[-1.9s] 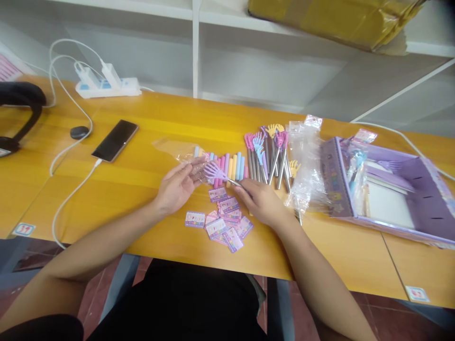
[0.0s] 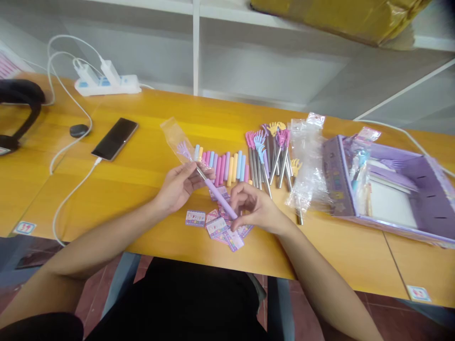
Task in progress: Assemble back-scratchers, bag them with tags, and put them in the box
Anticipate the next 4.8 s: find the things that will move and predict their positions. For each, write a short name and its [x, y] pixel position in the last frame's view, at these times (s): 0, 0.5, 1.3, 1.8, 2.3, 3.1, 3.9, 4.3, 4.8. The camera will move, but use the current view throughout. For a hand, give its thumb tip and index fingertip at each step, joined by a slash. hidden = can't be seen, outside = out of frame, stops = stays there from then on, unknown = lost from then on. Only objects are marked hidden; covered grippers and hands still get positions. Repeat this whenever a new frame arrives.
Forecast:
purple back-scratcher: [208, 182] [207, 180] [191, 160] [192, 159] [196, 158] [205, 159] [192, 223] [193, 232] [208, 250]
clear plastic bag: [185, 154] [186, 151] [183, 149] [184, 147] [190, 146] [201, 148] [196, 234] [195, 234] [210, 246]
purple paper tag: hidden hidden hidden hidden hidden hidden [219, 221] [230, 183] [221, 204]
left hand: [197, 162]/[203, 168] [209, 176]/[214, 181] [223, 199]/[224, 203] [221, 195]/[219, 198] [223, 200]/[217, 211] [224, 211]/[216, 223] [208, 178]/[204, 180] [214, 185]/[215, 185] [222, 204]/[223, 199]
right hand: [230, 233]/[235, 202] [223, 228]/[232, 197] [216, 210]/[225, 189] [226, 205]/[218, 204] [221, 202]/[225, 204] [223, 207]/[225, 204] [216, 229]/[215, 216] [234, 190]/[241, 194] [230, 212]/[228, 216]

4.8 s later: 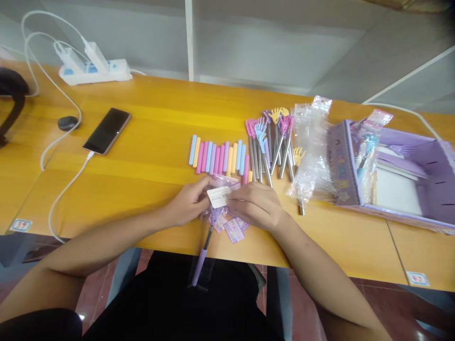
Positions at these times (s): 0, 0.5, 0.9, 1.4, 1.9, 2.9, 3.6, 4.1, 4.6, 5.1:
purple paper tag: [219, 196] [229, 175] [229, 177] [228, 178] [227, 180] [226, 183] [226, 182] [225, 182] [225, 185] [223, 188]
left hand: [221, 196]/[221, 191] [219, 197]/[228, 181] [223, 198]/[232, 187] [220, 187]/[225, 194] [219, 189]/[220, 200] [219, 189]/[223, 182] [219, 189]/[219, 187] [220, 190]/[220, 187] stops
right hand: [228, 205]/[226, 208] [239, 179]/[241, 176] [237, 179]/[236, 173] [237, 180]/[234, 174] [235, 183]/[232, 176] [232, 184]/[235, 180] [232, 184]/[233, 183] [228, 186]/[231, 181] [226, 189]/[229, 182] [227, 189]/[225, 182]

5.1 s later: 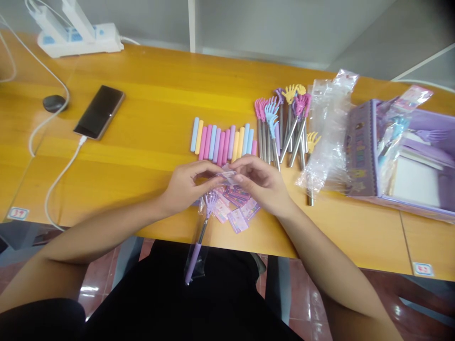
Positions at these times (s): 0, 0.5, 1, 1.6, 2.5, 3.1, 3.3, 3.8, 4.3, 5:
purple back-scratcher: [200, 238] [200, 240] [203, 237] [205, 236] [205, 237] [198, 241] [228, 224] [255, 184] [393, 151] [394, 152]
clear plastic bag: [204, 231] [204, 232] [207, 230] [207, 231] [208, 231] [202, 235] [227, 215] [253, 174] [394, 144] [396, 146]
purple paper tag: [227, 177] [228, 177] [229, 178] [226, 178] [226, 177] [223, 189] [197, 147] [238, 99] [398, 94] [410, 86]
left hand: [226, 182]/[226, 176] [224, 188]/[230, 168] [224, 188]/[232, 173] [224, 189]/[229, 167] [223, 182]/[220, 172] [223, 216]/[231, 185] [217, 169]/[207, 156] [192, 145]/[195, 143] [204, 160]/[206, 159] [175, 136]/[178, 132]
right hand: [232, 179]/[230, 170] [229, 182]/[233, 168] [237, 168]/[241, 163] [234, 176]/[232, 170] [225, 184]/[223, 168] [229, 193]/[224, 172] [233, 199]/[224, 189] [249, 175]/[251, 167] [386, 150]/[392, 149] [297, 147]/[293, 136]

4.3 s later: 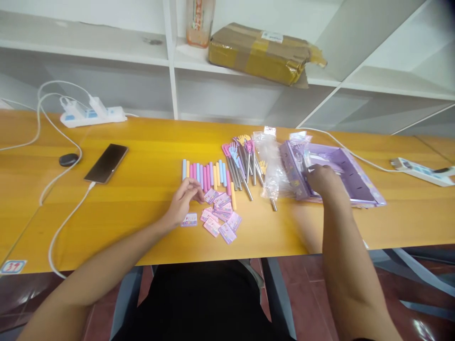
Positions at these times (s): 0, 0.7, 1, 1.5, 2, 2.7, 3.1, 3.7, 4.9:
blue handle grip: [184, 170] [184, 170] [184, 170] [178, 173] [174, 172] [202, 186] [203, 188] [206, 189] [208, 194]
metal rod with blue claw: [240, 173] [240, 173] [240, 173] [241, 173] [251, 171] [250, 172] [248, 174] [246, 175] [244, 175]
left hand: [197, 187]/[198, 186] [173, 174]/[175, 170] [182, 178]/[187, 172] [182, 183]/[181, 177] [173, 181]/[169, 181] [191, 193]/[193, 189] [193, 194]/[194, 190] [194, 194]/[192, 194] [200, 201]/[203, 198]
right hand: [307, 169]/[310, 168] [255, 172]/[252, 166] [252, 177]/[249, 179] [242, 181]/[245, 183] [249, 170]/[250, 176] [250, 171]/[251, 177] [247, 175]/[246, 178] [247, 177]/[246, 178] [271, 160]/[255, 163]

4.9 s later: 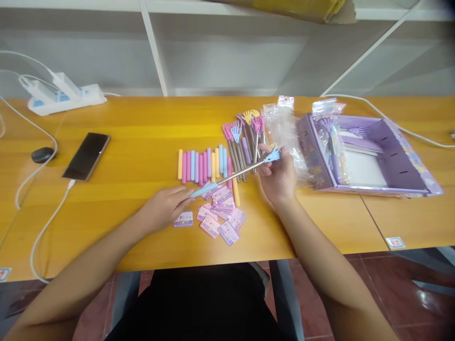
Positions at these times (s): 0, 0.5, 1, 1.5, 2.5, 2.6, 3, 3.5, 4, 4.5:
blue handle grip: [202, 191] [203, 193] [204, 193] [204, 193] [203, 194] [203, 193] [204, 193] [191, 189] [178, 192] [154, 209]
metal rod with blue claw: [246, 170] [242, 173] [241, 175] [236, 178] [232, 180] [232, 179] [232, 180] [224, 177] [216, 184] [205, 198]
left hand: [193, 200]/[198, 194] [196, 201]/[203, 196] [197, 200]/[202, 200] [196, 200]/[194, 208] [195, 199]/[197, 205] [195, 199]/[195, 207] [196, 198]/[193, 207] [193, 192]/[184, 200] [185, 194]/[174, 199] [188, 205]/[187, 201]
right hand: [286, 144]/[262, 149] [281, 148]/[252, 161] [274, 154]/[248, 164] [261, 159]/[240, 171] [251, 164]/[231, 178] [250, 165]/[230, 179] [248, 165]/[230, 179] [247, 167]/[228, 165] [239, 184]/[229, 179] [226, 202]/[218, 201]

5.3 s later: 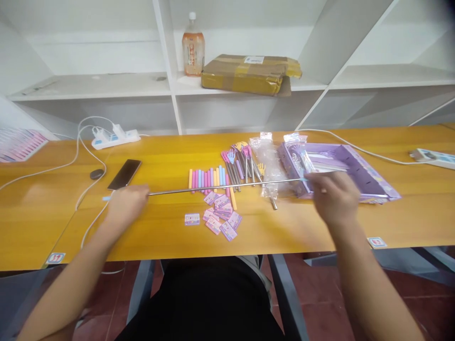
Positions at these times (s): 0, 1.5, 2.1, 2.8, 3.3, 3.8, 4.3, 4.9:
blue handle grip: [122, 196] hidden [183, 222] [117, 213] [126, 220] [148, 220] [191, 224] [190, 221]
metal rod with blue claw: [231, 186] [215, 212] [211, 217] [222, 208] [231, 213] [232, 210] [219, 220] [220, 219]
right hand: [300, 181]/[294, 183] [229, 211]/[223, 211] [222, 217]/[220, 220] [308, 201]/[304, 202] [316, 208]/[310, 205] [298, 204]/[293, 204] [233, 218]/[225, 218] [231, 219]/[226, 219]

